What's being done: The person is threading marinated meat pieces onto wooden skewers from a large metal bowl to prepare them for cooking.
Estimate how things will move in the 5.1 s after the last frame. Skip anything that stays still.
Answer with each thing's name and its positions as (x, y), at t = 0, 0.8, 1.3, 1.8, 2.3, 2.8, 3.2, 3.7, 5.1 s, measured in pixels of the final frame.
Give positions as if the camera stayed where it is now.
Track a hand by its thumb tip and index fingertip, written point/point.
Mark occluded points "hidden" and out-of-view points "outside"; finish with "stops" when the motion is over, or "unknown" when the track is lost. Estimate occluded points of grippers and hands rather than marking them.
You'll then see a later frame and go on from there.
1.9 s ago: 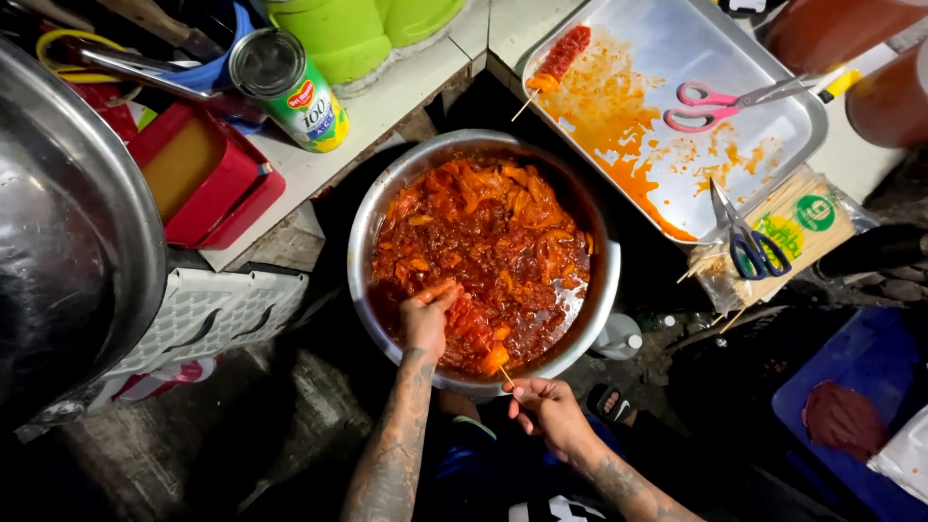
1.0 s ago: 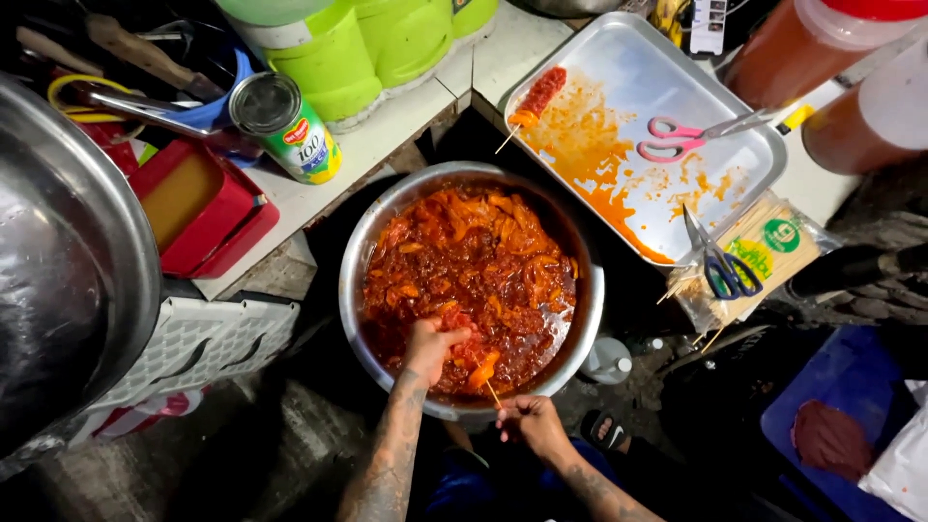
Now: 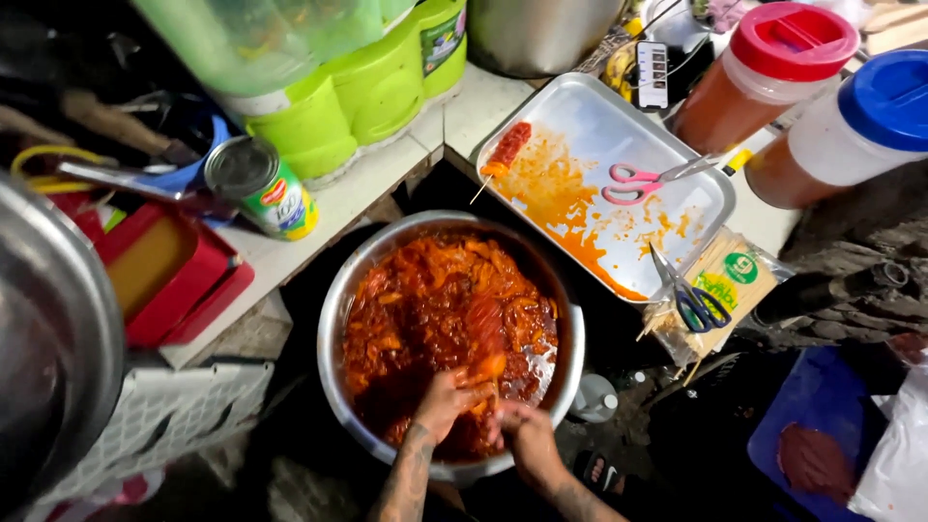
wooden skewer loaded with marinated meat: (486, 336) (513, 163) stops
thin wooden skewer: hidden hidden hidden (643, 332) (556, 437) (559, 401) (551, 403) (504, 416) (469, 439)
orange marinated meat chunk: hidden hidden (472, 382) (472, 382) (472, 382) (489, 387) (460, 353) (454, 358) (458, 407)
left hand: (491, 388)/(492, 369) (425, 426)/(421, 417) (391, 384)/(388, 374) (448, 417)/(462, 400) (484, 418)/(487, 420) (493, 413)/(500, 408) (459, 385)/(450, 355) (448, 375)/(446, 365) (440, 392)/(435, 388)
right hand: (494, 416)/(491, 419) (514, 301)/(511, 334) (662, 325)/(661, 335) (625, 352)/(629, 349) (550, 491)/(555, 487) (557, 475)/(559, 472) (550, 474)/(551, 470) (530, 472)/(531, 479) (498, 481)/(490, 469)

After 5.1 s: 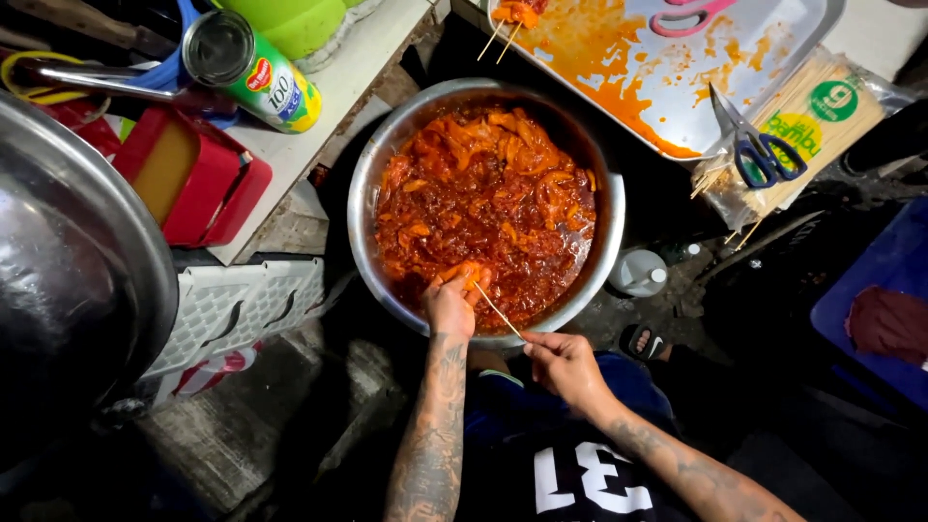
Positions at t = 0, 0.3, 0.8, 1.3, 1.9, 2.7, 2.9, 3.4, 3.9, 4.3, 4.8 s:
thin wooden skewer: (497, 310) (492, 315) (480, 306) (471, 297) (459, 256) (515, 240) (523, 245) (542, 246) (534, 243) (529, 244) (543, 245)
orange marinated meat chunk: (470, 277) (465, 282) (452, 281) (445, 274) (464, 259) (519, 219) (529, 223) (570, 234) (537, 216) (535, 211) (561, 224)
left hand: (468, 270)/(463, 266) (463, 275)/(453, 274) (449, 278)/(437, 279) (450, 273)/(440, 276) (482, 270)/(472, 271) (408, 198)/(408, 198) (410, 197)/(416, 207) (447, 230)/(449, 227) (430, 194)/(436, 178) (430, 204)/(428, 200) (440, 232)/(438, 234)
right hand: (526, 346)/(519, 336) (523, 345)/(512, 337) (508, 330)/(497, 330) (486, 307)/(476, 312) (485, 286)/(480, 297) (541, 279)/(540, 288) (550, 283)/(547, 291) (567, 287)/(564, 293) (560, 282)/(558, 289) (553, 280)/(551, 287) (569, 287)/(564, 292)

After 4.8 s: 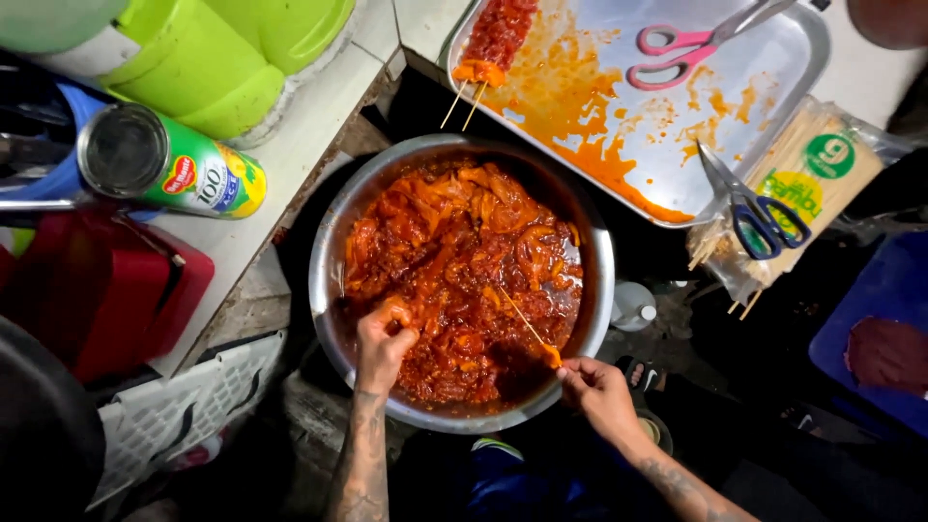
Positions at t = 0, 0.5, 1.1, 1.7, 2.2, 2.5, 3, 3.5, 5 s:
thin wooden skewer: (528, 323) (549, 345) (517, 361) (496, 390) (498, 390) (509, 374) (526, 365) (524, 370) (445, 417)
orange marinated meat chunk: (552, 357) (574, 378) (546, 391) (524, 414) (530, 420) (540, 406) (556, 395) (553, 400) (478, 444)
left hand: (413, 329)/(410, 332) (447, 326)/(436, 308) (407, 356)/(410, 328) (402, 344)/(404, 336) (437, 335)/(437, 325) (453, 331)/(408, 310) (435, 339)/(428, 327) (434, 357)/(433, 361) (402, 386)/(403, 372)
right hand: (560, 370)/(555, 375) (583, 393)/(577, 398) (556, 403)/(553, 412) (534, 430)/(531, 435) (539, 437)/(539, 446) (548, 422)/(547, 429) (564, 411)/(569, 424) (561, 414)/(562, 427) (497, 453)/(496, 464)

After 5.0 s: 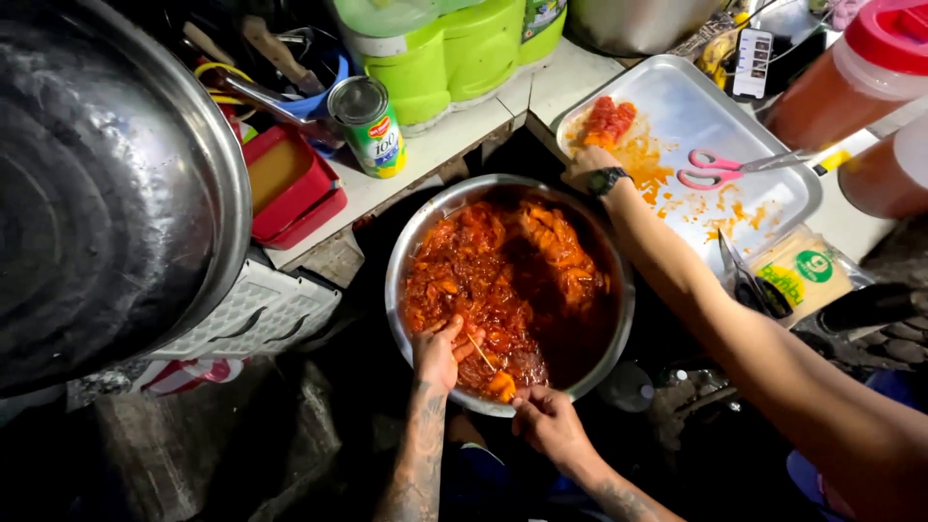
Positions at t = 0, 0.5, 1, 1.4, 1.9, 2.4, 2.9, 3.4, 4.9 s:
thin wooden skewer: (483, 357) (494, 355) (508, 358) (520, 352) (518, 359) (519, 353) (519, 357) (534, 350) (525, 366)
orange marinated meat chunk: (502, 386) (513, 378) (524, 384) (540, 376) (533, 385) (534, 375) (535, 382) (558, 389) (523, 380)
red marinated meat slice: (467, 341) (467, 323) (476, 322) (485, 317) (496, 325) (495, 328) (494, 322) (489, 320) (496, 320)
left hand: (461, 319)/(462, 313) (465, 308)/(467, 303) (479, 309)/(475, 304) (473, 301)/(475, 304) (489, 313)/(482, 308) (493, 313)/(486, 308) (499, 324)/(492, 310) (488, 311)/(482, 296) (513, 320)/(501, 307)
right hand: (515, 397)/(511, 406) (523, 390)/(524, 399) (534, 397)/(532, 410) (551, 389)/(554, 411) (542, 398)/(541, 409) (544, 386)/(545, 404) (546, 396)/(543, 409) (570, 404)/(558, 403) (538, 339)/(544, 323)

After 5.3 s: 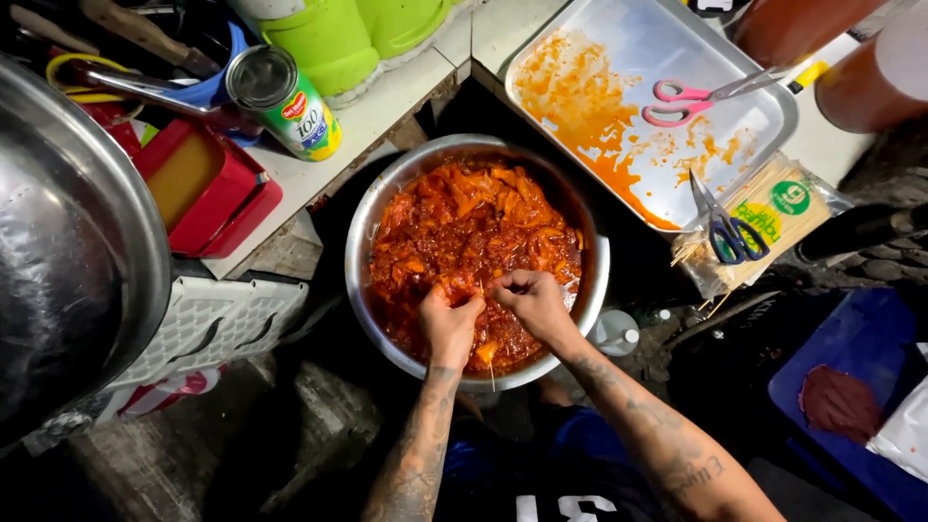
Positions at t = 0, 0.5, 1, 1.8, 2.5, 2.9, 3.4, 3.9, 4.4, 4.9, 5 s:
thin wooden skewer: (489, 345) (488, 340) (492, 343) (518, 333) (504, 330) (496, 334) (485, 334) (483, 335) (483, 337) (494, 337) (496, 338)
orange marinated meat chunk: (487, 351) (486, 355) (490, 356) (520, 343) (526, 359) (519, 365) (502, 363) (500, 361) (497, 360) (511, 356) (513, 359)
red marinated meat slice: (464, 291) (467, 290) (478, 286) (484, 306) (462, 293) (459, 290) (464, 298) stops
left hand: (489, 298)/(476, 288) (495, 302)/(483, 288) (503, 297)/(486, 285) (479, 285)/(477, 281) (446, 275)/(455, 265) (453, 283)/(453, 271) (452, 287)/(455, 282) stops
right hand: (489, 290)/(486, 285) (490, 288)/(487, 285) (496, 291)/(496, 293) (559, 380)/(550, 381) (549, 382)/(534, 377) (543, 386)/(528, 392) (524, 387)/(512, 379) (523, 382)/(510, 375) (519, 383)/(509, 380) (530, 375)/(522, 369) (530, 380)/(522, 374)

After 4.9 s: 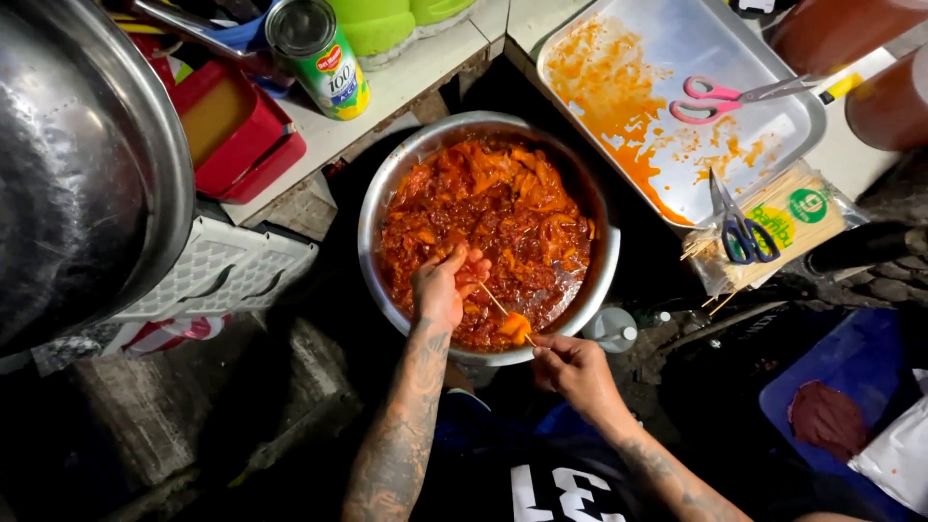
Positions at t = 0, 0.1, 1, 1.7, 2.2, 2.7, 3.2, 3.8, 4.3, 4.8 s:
thin wooden skewer: (500, 307) (502, 309) (497, 312) (502, 305) (500, 306) (497, 308) (494, 307) (494, 308) (489, 300) (477, 287)
orange marinated meat chunk: (515, 328) (517, 331) (507, 333) (517, 324) (512, 325) (509, 330) (504, 330) (505, 331) (499, 314) (495, 314)
red marinated meat slice: (470, 274) (475, 274) (477, 274) (474, 273) (477, 273) (473, 275) (475, 274) (477, 277) (490, 284) (484, 290)
left hand: (458, 250)/(463, 249) (462, 253)/(467, 251) (465, 253)/(479, 257) (468, 247)/(457, 250) (480, 250)/(479, 240) (462, 247)/(471, 246) (465, 252)/(467, 249) (468, 253)/(467, 247) (489, 260)/(485, 254) (490, 278)/(494, 265)
right hand: (532, 348)/(524, 341) (531, 352)/(524, 346) (525, 356)/(515, 354) (535, 348)/(524, 348) (528, 347)/(522, 343) (529, 352)/(518, 349) (519, 351)/(511, 355) (520, 352)/(511, 354) (513, 333)/(507, 328) (507, 331)/(502, 323)

